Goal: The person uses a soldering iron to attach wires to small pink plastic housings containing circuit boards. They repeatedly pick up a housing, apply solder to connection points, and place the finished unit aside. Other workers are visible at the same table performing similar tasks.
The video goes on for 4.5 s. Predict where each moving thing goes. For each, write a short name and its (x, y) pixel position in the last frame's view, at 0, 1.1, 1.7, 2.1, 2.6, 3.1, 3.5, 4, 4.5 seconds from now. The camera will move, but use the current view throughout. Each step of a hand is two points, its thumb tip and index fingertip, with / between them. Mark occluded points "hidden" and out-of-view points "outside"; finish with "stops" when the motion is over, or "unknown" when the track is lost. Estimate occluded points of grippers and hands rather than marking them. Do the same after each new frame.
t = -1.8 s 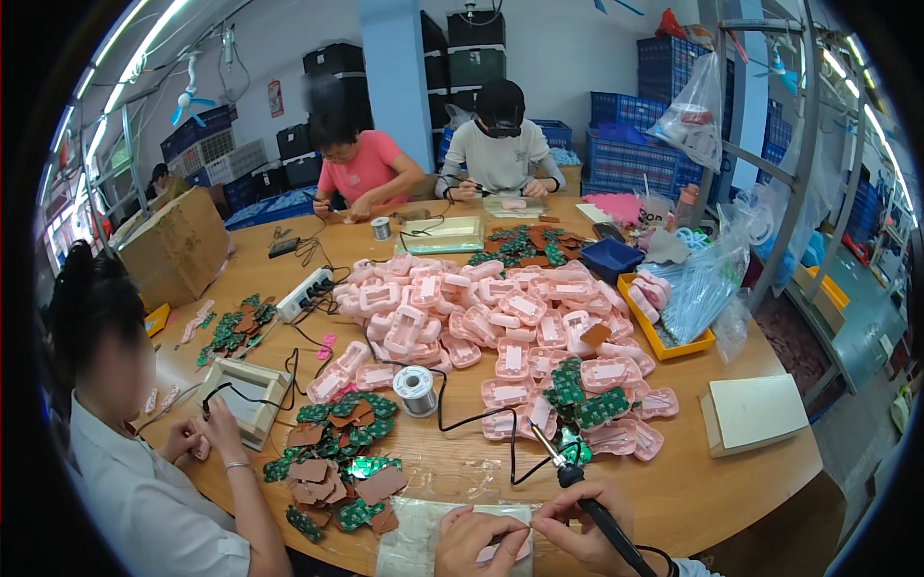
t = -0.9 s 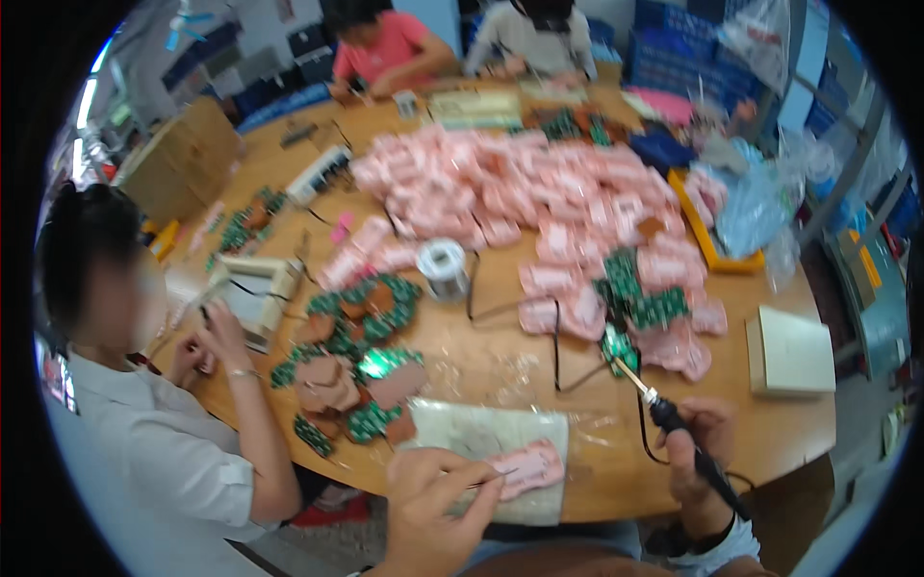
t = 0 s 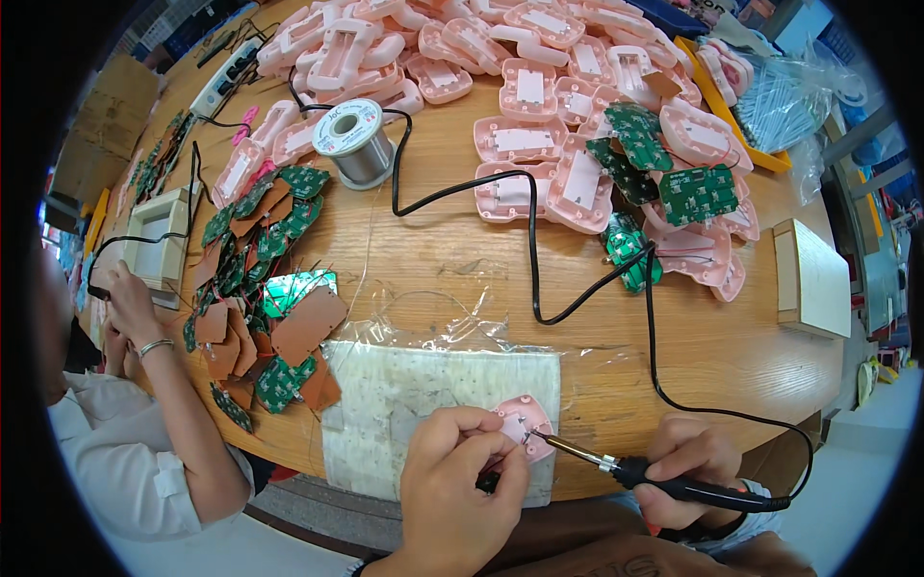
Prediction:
black soldering iron: (647, 475) (662, 472) (667, 466) (643, 462) (679, 447) (704, 440) (699, 437) (702, 420) (704, 422)
pink plastic housing: (517, 430) (517, 432) (517, 428) (518, 427) (516, 428) (502, 427) (699, 133) stops
pink plastic housing: (528, 89) (528, 89) (528, 89) (528, 89) (528, 89) (528, 89) (521, 93) (514, 98) (494, 425)
green circuit board with wires: (488, 479) (487, 477) hidden hidden hidden (488, 468) (715, 201) (647, 150) (647, 150)
left hand: (512, 449)/(504, 449) (512, 449)/(504, 448) (512, 430)/(506, 428) (513, 427)/(505, 421) (508, 431)/(500, 433) (509, 454)/(478, 415) (716, 186)/(677, 90) (509, 103)/(475, 87) (499, 492)/(505, 493)
right hand: (627, 495)/(655, 474) (641, 490)/(667, 472) (646, 484)/(674, 466) (622, 484)/(646, 467) (661, 467)/(692, 444) (685, 452)/(715, 438) (675, 446)/(704, 433) (680, 428)/(709, 413) (685, 432)/(715, 417)

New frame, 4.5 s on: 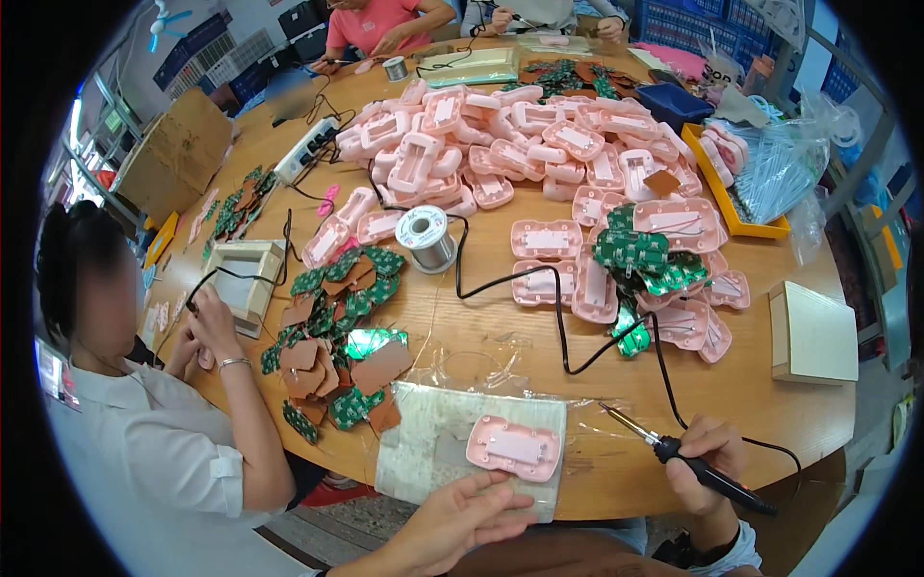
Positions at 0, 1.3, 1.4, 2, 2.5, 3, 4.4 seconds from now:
black soldering iron: (681, 456) (614, 501) (611, 502) (604, 504) (610, 512) (662, 468) (667, 417)
pink plastic housing: (513, 447) (511, 462) (512, 462) (513, 461) (514, 461) (498, 462) (498, 462)
left hand: (510, 497)/(516, 501) (507, 476)/(504, 470) (507, 478)/(506, 470) (507, 474)/(504, 467) (512, 477)/(509, 469) (483, 375)/(483, 367) (464, 469)/(451, 423)
right hand: (666, 465)/(690, 451) (596, 517)/(616, 501) (591, 516)/(609, 502) (589, 521)/(601, 508) (593, 526)/(609, 513) (652, 478)/(681, 462) (598, 459)/(639, 421)

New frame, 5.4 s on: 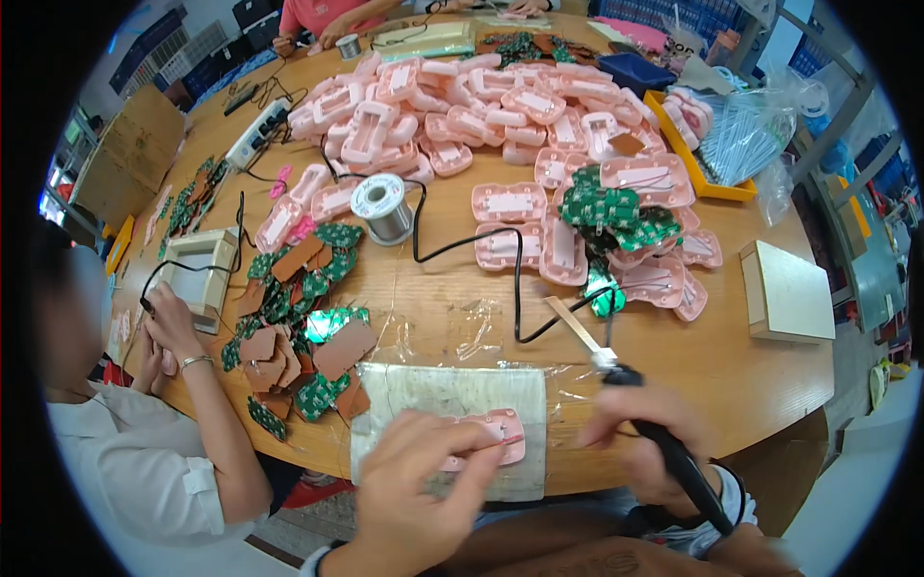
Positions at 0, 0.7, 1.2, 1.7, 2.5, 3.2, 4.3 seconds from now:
black soldering iron: (635, 398) (608, 483) (606, 481) (612, 478) (602, 473) (641, 466) (675, 432)
pink plastic housing: (484, 439) (484, 437) (485, 439) (486, 441) (492, 442) (492, 438) (581, 213)
left hand: (498, 459)/(487, 444) (490, 456)/(484, 449) (489, 454)/(484, 449) (496, 459)/(490, 453) (497, 448)/(490, 449) (493, 448)/(486, 448) (472, 130)/(483, 111)
right hand: (582, 460)/(601, 397) (593, 503)/(614, 475) (592, 500)/(605, 481) (596, 498)/(612, 480) (590, 492)/(601, 474) (626, 481)/(646, 463) (661, 437)/(679, 424)

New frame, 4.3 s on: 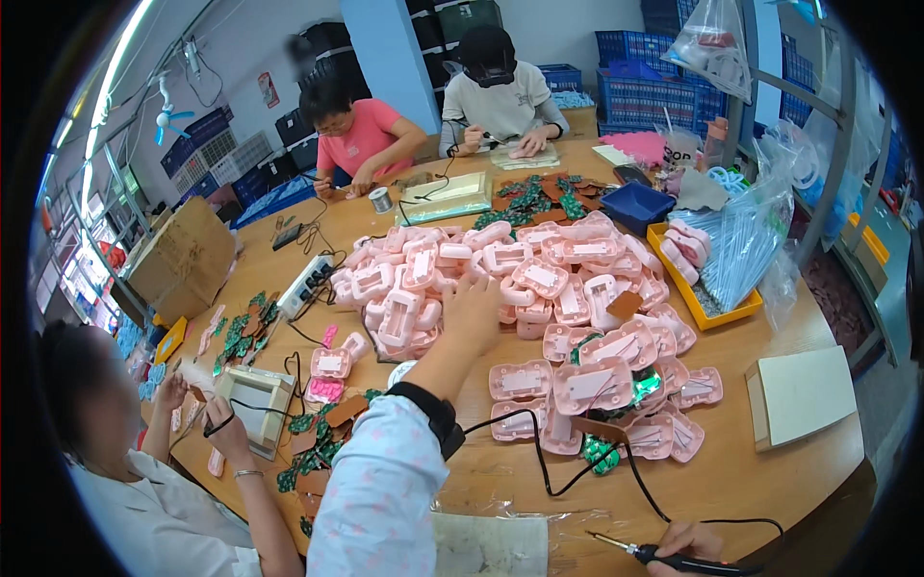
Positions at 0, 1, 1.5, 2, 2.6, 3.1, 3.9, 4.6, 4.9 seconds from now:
black soldering iron: (661, 557) (660, 564) (649, 563) (624, 565) (591, 570) (612, 566) (604, 570) (657, 542) (645, 542)
green circuit board with wires: (380, 472) (380, 472) (380, 472) (380, 472) (380, 472) (380, 472) (380, 472) (394, 471) (370, 444)
left hand: (489, 305)/(498, 286) outside/(513, 562) (455, 503)/(450, 498) (500, 570)/(496, 565) (503, 562)/(501, 556) (509, 567)/(505, 562) (511, 563)/(507, 558) (395, 478)/(393, 470) (366, 457)/(360, 446)
right hand: (649, 562)/(663, 551) (652, 576)/(672, 557) outside/(661, 559) (613, 576)/(628, 559) outside/(588, 573) outside/(614, 565) outside/(607, 573) (650, 553)/(669, 535) (639, 559)/(661, 530)

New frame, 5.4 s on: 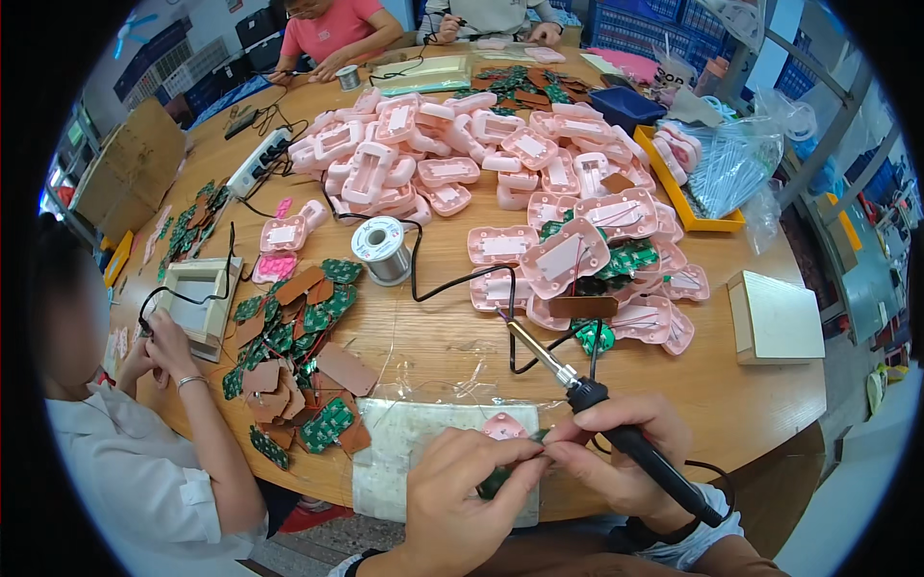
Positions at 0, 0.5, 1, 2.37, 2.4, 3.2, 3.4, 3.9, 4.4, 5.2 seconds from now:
black soldering iron: (603, 411) (627, 421) (641, 469) (635, 485) (637, 484) (614, 496) (620, 497) (626, 488) (609, 487) (617, 480)
pink plastic housing: (502, 431) (502, 431) (502, 431) (502, 431) (502, 431) (508, 454) stops
green circuit board with wires: (502, 473) (377, 427) (471, 443) (504, 542) (514, 548) hidden hidden hidden hidden hidden
left hand: (531, 466)/(525, 451) (435, 457)/(432, 445) (503, 467)/(499, 459) (500, 491)/(497, 482) (502, 498)/(500, 489) (514, 472)/(504, 472) (514, 470)/(506, 472) (512, 470)/(505, 472) (510, 467)/(502, 474) (510, 466)/(498, 477)
right hand: (551, 458)/(582, 417) (580, 463)/(595, 430) (624, 492)/(656, 455) (618, 506)/(642, 478) (620, 504)/(643, 477) (599, 517)/(613, 495) (608, 512)/(617, 498) (611, 509)/(629, 486) (597, 508)/(610, 484) (606, 498)/(617, 481)

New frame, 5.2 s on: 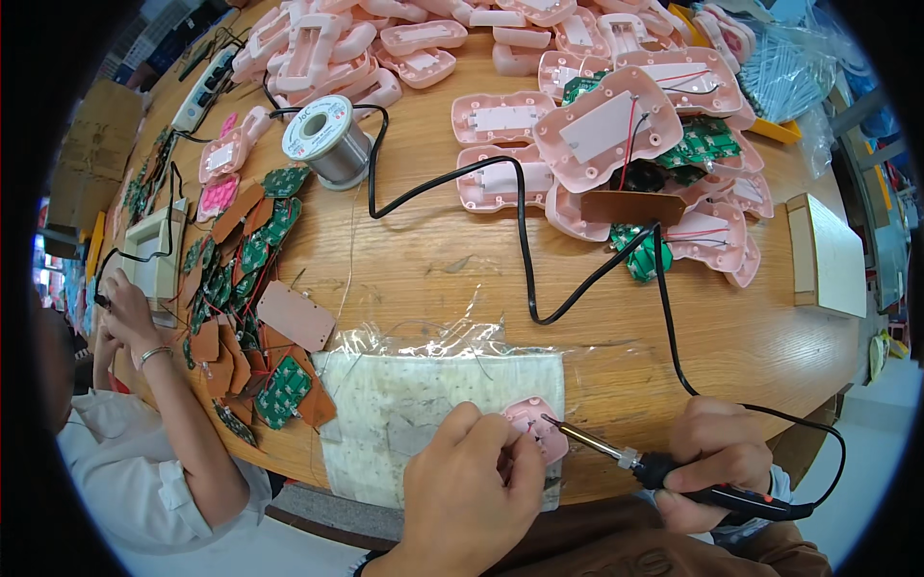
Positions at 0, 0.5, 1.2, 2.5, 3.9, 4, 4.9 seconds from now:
black soldering iron: (668, 475) (715, 456) (719, 455) (729, 443) (651, 500) (647, 498) (666, 500)
pink plastic housing: (528, 433) (519, 439) outside (611, 79) stops
green circuit board with wires: hidden (530, 493) hidden (643, 130) stops
thin solder wire strand: (348, 286) (348, 286) hidden hidden (332, 302) stops
left hand: (523, 446)/(507, 461) (511, 457)/(494, 424) (714, 94)/(656, 29) (494, 422)/(503, 387) (499, 481)/(494, 471) stops
right hand: (650, 493)/(671, 482) (689, 481)/(721, 461) (704, 465)/(729, 457) (713, 458)/(741, 442) (631, 521)/(654, 506) (628, 519)/(646, 507) (644, 520)/(667, 504)

